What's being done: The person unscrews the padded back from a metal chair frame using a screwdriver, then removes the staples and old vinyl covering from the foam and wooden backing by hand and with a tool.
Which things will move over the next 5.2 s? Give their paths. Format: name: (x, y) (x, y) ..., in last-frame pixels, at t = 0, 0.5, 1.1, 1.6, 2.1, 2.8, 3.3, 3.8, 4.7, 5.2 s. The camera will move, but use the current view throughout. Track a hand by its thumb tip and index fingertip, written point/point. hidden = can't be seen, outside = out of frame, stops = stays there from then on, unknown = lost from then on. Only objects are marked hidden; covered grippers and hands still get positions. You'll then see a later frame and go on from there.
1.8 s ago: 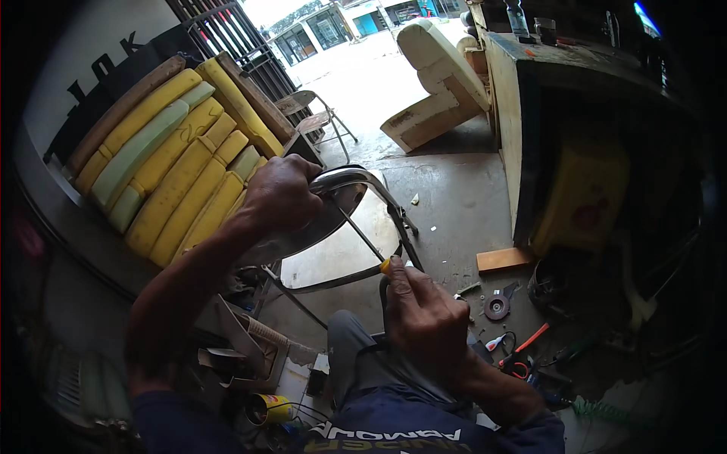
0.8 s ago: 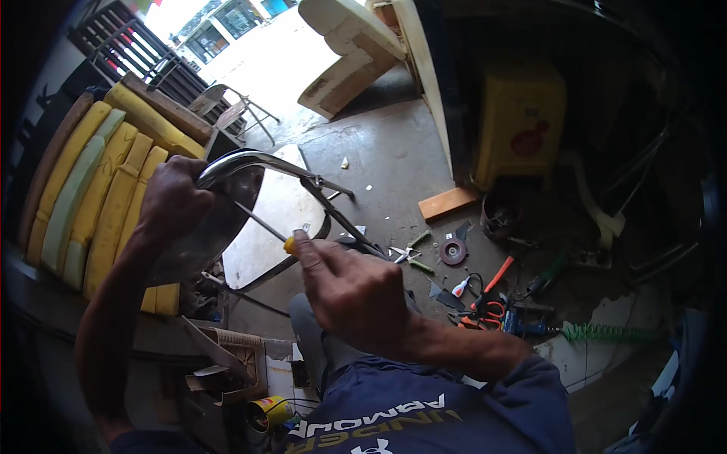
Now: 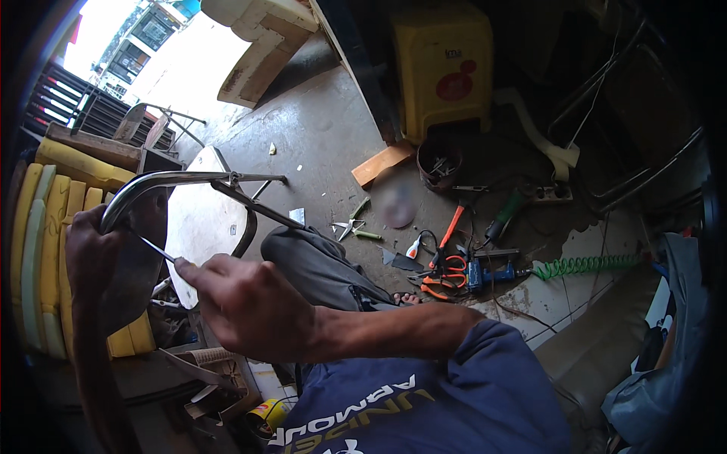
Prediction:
yellow-handled screwdriver: (173, 260) (185, 259) (181, 271) (195, 261) (192, 275) (184, 260) (183, 275) (186, 273) (188, 271) (222, 279)
metal folding chair with black padded back: (184, 229) (185, 229) (185, 230) (177, 225) (180, 200) (189, 189) (191, 193) (186, 201) (178, 200) (116, 221)
left hand: (119, 228)/(118, 219) (118, 223)/(117, 217) (122, 223)/(115, 222) (113, 235)/(110, 230) (147, 219)/(141, 196) (135, 221)/(146, 211) (129, 223)/(147, 213) (139, 219)/(148, 213) (125, 212)/(146, 207) (111, 203)/(163, 192)
right hand: (205, 301)/(185, 258) (215, 291)/(202, 252) (197, 278)/(184, 258) (214, 276)/(202, 248) (213, 305)/(207, 263) (214, 294)/(200, 248) (213, 314)/(206, 265) (202, 305)/(206, 273) (202, 293)/(207, 270) (234, 308)/(227, 272)

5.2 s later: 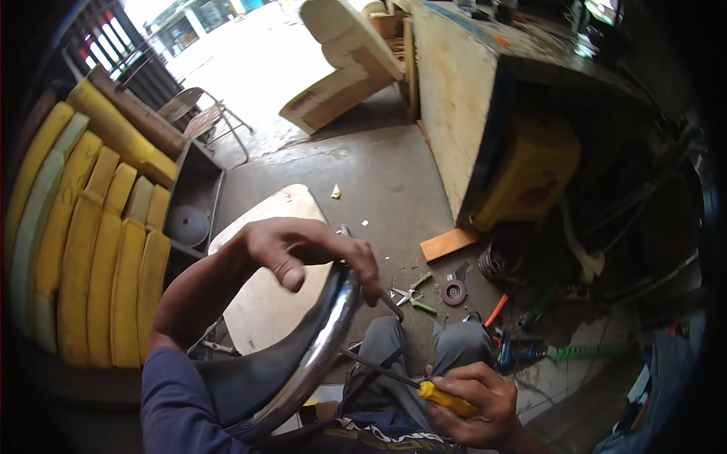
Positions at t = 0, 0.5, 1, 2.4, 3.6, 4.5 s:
yellow-handled screwdriver: (418, 386) (444, 380) (461, 372) (411, 310) (484, 218) (415, 207)
metal folding chair with black padded back: (284, 320) (276, 323) (283, 327) (212, 345) (260, 320) (255, 323)
left hand: (290, 301)/(368, 296) (403, 214)/(389, 267) (406, 217)/(401, 257) (215, 449)/(198, 406) (263, 392)/(288, 341) (281, 416)/(283, 354)
right hand: (428, 409)/(438, 384) (447, 388)/(453, 371) (465, 382)/(463, 370) (393, 346)/(364, 286) (421, 242)/(410, 199) (374, 260)/(375, 230)

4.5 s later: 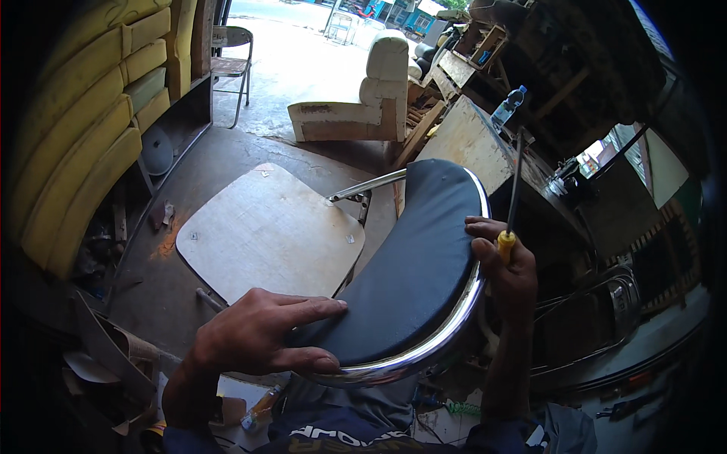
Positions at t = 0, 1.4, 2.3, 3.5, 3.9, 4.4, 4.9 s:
yellow-handled screwdriver: (510, 225) (485, 304) (514, 284) (522, 233) (515, 236) (501, 251) (474, 259)
metal folding chair with black padded back: (329, 267) (306, 255) (315, 252) (361, 249) (375, 226) (366, 214) (377, 213)
left hand: (331, 374)/(340, 307) (319, 355)/(315, 288) (338, 403)/(363, 287) (342, 364)/(378, 273) (412, 313)/(408, 244) (417, 266)/(434, 238) (412, 269)/(438, 240)
right hand: (474, 244)/(469, 231) (440, 288)/(441, 263) (462, 278)/(459, 258) (474, 251)/(466, 207) (479, 243)/(476, 212) (505, 275)/(517, 248) (482, 251)/(492, 234)

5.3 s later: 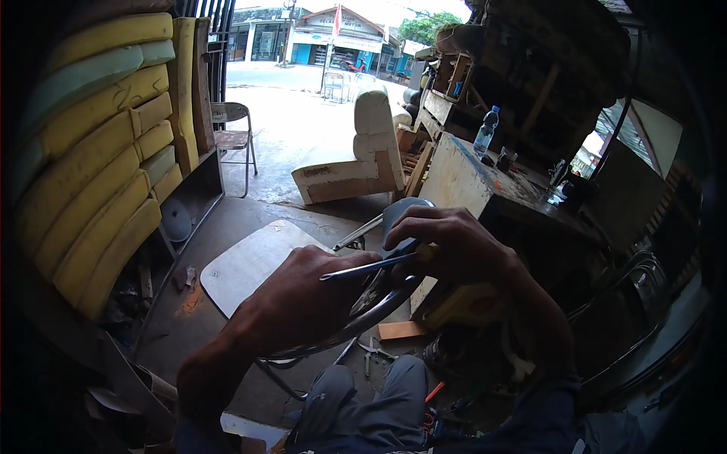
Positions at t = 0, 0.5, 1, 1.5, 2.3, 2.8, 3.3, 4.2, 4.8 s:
yellow-handled screwdriver: (398, 260) (401, 257) (394, 257) (392, 231) (457, 245) (496, 255) (449, 249) (441, 245) (441, 243)
metal folding chair with black padded back: (316, 247) (309, 245) (321, 321) (323, 247) (317, 270) (297, 313) (286, 305) (274, 299) (281, 303)
left hand: (366, 292)/(382, 265) (366, 288)/(376, 264) (360, 264)/(369, 257) (384, 292)/(376, 265) (298, 334)/(312, 271) (355, 370)/(353, 336) (332, 408)/(334, 342) (297, 393)/(299, 366) (299, 396)/(295, 358)
right hand: (401, 262)/(390, 242) (415, 257)/(387, 251) (407, 249)/(386, 244) (412, 238)/(392, 237) (407, 258)/(392, 233) (461, 252)/(458, 233) (416, 274)/(422, 254) (397, 266)/(417, 246) (400, 256)/(408, 247)

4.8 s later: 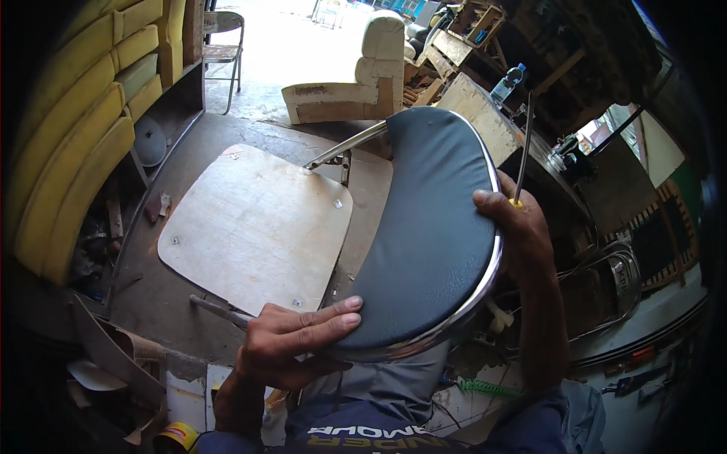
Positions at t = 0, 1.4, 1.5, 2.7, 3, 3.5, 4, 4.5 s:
yellow-handled screwdriver: (519, 187) (511, 140) (509, 138) (513, 142) (509, 140) (506, 140) (501, 138) (510, 138)
metal folding chair with black padded back: (324, 238) (367, 231) (367, 227) (374, 213) (373, 215) (380, 214) (387, 219) (395, 210)
left hand: (350, 361)/(356, 315) (401, 92)/(379, 84) (398, 91)/(378, 90) (380, 74)/(371, 79) (374, 88)/(366, 90) (378, 82)/(371, 81) (453, 144)/(450, 107) (494, 204)/(493, 158)
right hand: (483, 192)/(470, 182) (497, 147)/(488, 138) (497, 148)/(488, 139) (495, 148)/(485, 138) (491, 148)/(482, 138) (489, 147)/(480, 138) (487, 146)/(481, 139) (502, 131)/(488, 143)

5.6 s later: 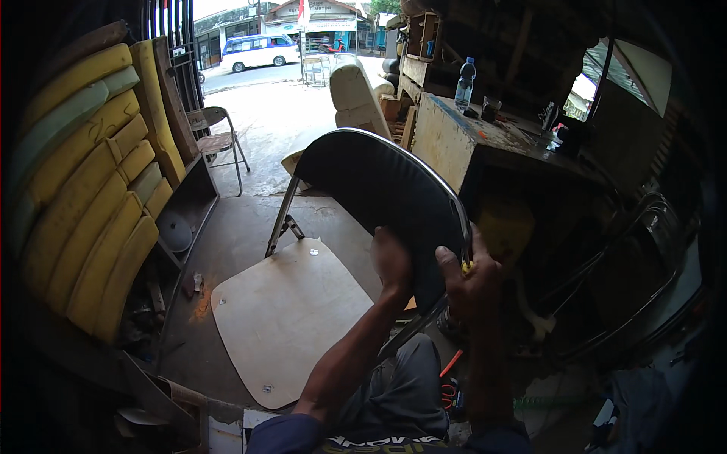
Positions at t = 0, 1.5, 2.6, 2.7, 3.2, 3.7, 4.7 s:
yellow-handled screwdriver: (466, 259) (489, 205) (473, 206) (471, 206) (468, 205) (462, 214) hidden
metal folding chair with black padded back: (335, 284) (335, 281) (348, 298) (352, 295) (357, 296) (366, 281) (369, 280)
left hand: (375, 226)/(394, 228) (384, 224)/(369, 223) (467, 295)/(442, 233) (454, 300)/(423, 249) (432, 294)/(424, 266) (432, 252)/(409, 222) (430, 247)/(412, 223)
right hand: (445, 250)/(461, 224) (469, 196)/(451, 208) (459, 209)/(439, 217) (457, 207)/(438, 216) (457, 207)/(437, 218) (451, 213)/(424, 233) (437, 211)/(428, 201)

